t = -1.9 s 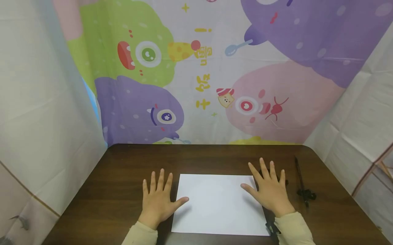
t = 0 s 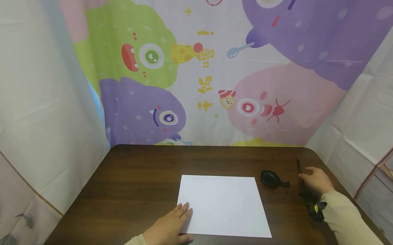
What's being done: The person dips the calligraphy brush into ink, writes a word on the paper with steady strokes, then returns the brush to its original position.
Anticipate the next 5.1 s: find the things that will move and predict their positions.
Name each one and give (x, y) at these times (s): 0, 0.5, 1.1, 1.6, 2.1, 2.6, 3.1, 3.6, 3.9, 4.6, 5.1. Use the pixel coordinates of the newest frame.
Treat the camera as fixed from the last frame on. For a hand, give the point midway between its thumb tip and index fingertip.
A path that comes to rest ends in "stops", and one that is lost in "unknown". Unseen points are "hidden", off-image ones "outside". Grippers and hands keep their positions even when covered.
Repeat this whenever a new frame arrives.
dark calligraphy brush: (302, 181) (302, 181) (303, 181) (305, 172) (306, 161) (304, 149) (298, 147) (294, 153) (292, 156) stops
right hand: (296, 168) (295, 172) (296, 174) (299, 166) (300, 153) (292, 145) (288, 145) (284, 153) (282, 155) (281, 155) (282, 152)

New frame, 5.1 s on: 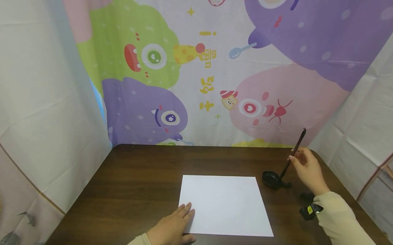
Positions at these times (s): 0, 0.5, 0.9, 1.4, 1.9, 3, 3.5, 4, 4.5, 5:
dark calligraphy brush: (292, 155) (296, 150) (294, 146) (279, 143) (260, 143) (211, 153) (207, 156) (205, 159) (204, 160) (201, 162)
right hand: (284, 152) (288, 149) (284, 147) (270, 144) (251, 145) (207, 152) (202, 155) (200, 157) (200, 158) (197, 161)

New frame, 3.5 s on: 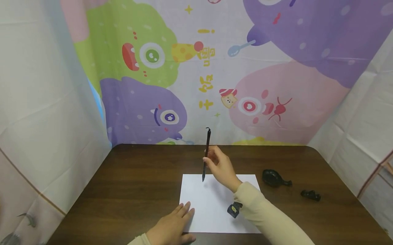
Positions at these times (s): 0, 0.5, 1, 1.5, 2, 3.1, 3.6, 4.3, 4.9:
dark calligraphy brush: (206, 155) (204, 158) (204, 159) (201, 161) (200, 163) (198, 169) (199, 172) (199, 177) (199, 180)
right hand: (202, 154) (200, 156) (199, 157) (197, 160) (196, 162) (195, 167) (195, 171) (195, 175) (194, 178)

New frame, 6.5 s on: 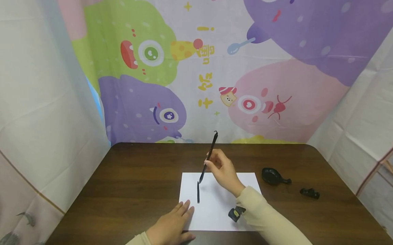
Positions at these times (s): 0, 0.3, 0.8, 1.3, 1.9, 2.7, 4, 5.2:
dark calligraphy brush: (208, 158) (207, 158) (205, 160) (205, 162) (206, 165) (210, 170) (213, 175) (212, 169)
right hand: (204, 157) (203, 157) (201, 159) (202, 161) (202, 164) (205, 169) (208, 174) (207, 167)

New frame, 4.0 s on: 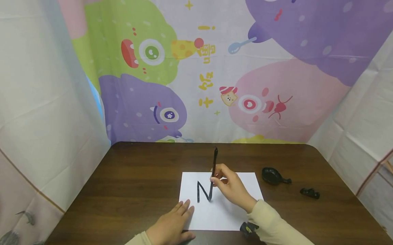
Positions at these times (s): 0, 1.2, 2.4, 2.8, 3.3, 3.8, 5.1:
dark calligraphy brush: (213, 174) (212, 168) (211, 160) (212, 158) (211, 157) (216, 157) (213, 166)
right hand: (208, 174) (207, 167) (207, 158) (208, 156) (208, 155) (211, 155) (209, 166)

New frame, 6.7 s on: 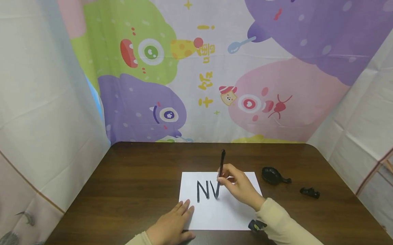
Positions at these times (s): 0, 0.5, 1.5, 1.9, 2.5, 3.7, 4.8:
dark calligraphy brush: (220, 174) (222, 171) (221, 166) (222, 163) (223, 158) (224, 162) (225, 171)
right hand: (214, 174) (216, 170) (216, 165) (217, 161) (218, 157) (219, 161) (219, 170)

